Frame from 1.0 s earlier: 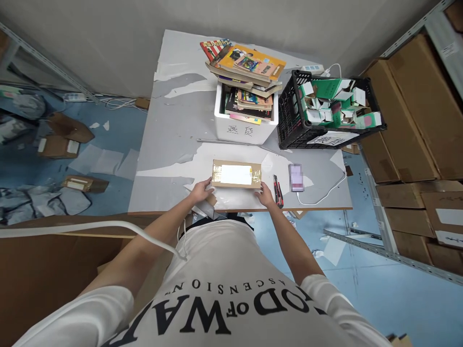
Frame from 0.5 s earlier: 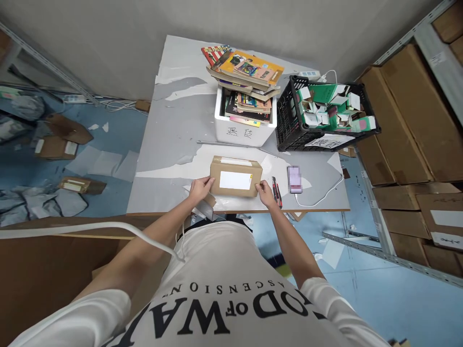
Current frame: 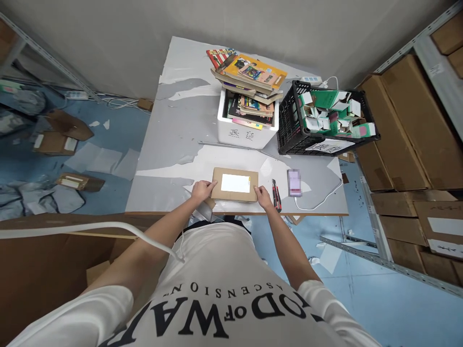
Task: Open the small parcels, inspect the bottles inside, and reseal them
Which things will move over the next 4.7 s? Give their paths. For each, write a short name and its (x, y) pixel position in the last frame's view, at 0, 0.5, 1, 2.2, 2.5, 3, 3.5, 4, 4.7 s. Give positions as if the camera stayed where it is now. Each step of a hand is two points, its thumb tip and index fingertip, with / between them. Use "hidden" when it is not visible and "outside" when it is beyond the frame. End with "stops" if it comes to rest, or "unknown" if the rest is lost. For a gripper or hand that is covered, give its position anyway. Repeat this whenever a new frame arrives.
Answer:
small brown cardboard parcel: (235, 184) (235, 184) (236, 181) (235, 177) (235, 179) (239, 179) stops
red and black utility knife: (276, 196) (276, 196) (276, 196) (230, 178) (241, 180) (274, 186) (280, 183) (271, 189) (273, 188)
left hand: (216, 182)/(213, 192) (211, 200)/(213, 190) (215, 185)/(214, 181) (218, 191)/(228, 187) (217, 192)/(227, 188) (218, 191)/(228, 186) (232, 190)/(233, 178) (236, 192)/(237, 165) (235, 189)/(237, 163)
right hand: (254, 187)/(257, 193) (254, 203)/(255, 195) (257, 187)/(258, 189) (238, 180)/(223, 174) (249, 183)/(234, 177) (287, 188)/(268, 182) (281, 191)/(281, 179) (271, 192)/(271, 180) (274, 196)/(271, 183)

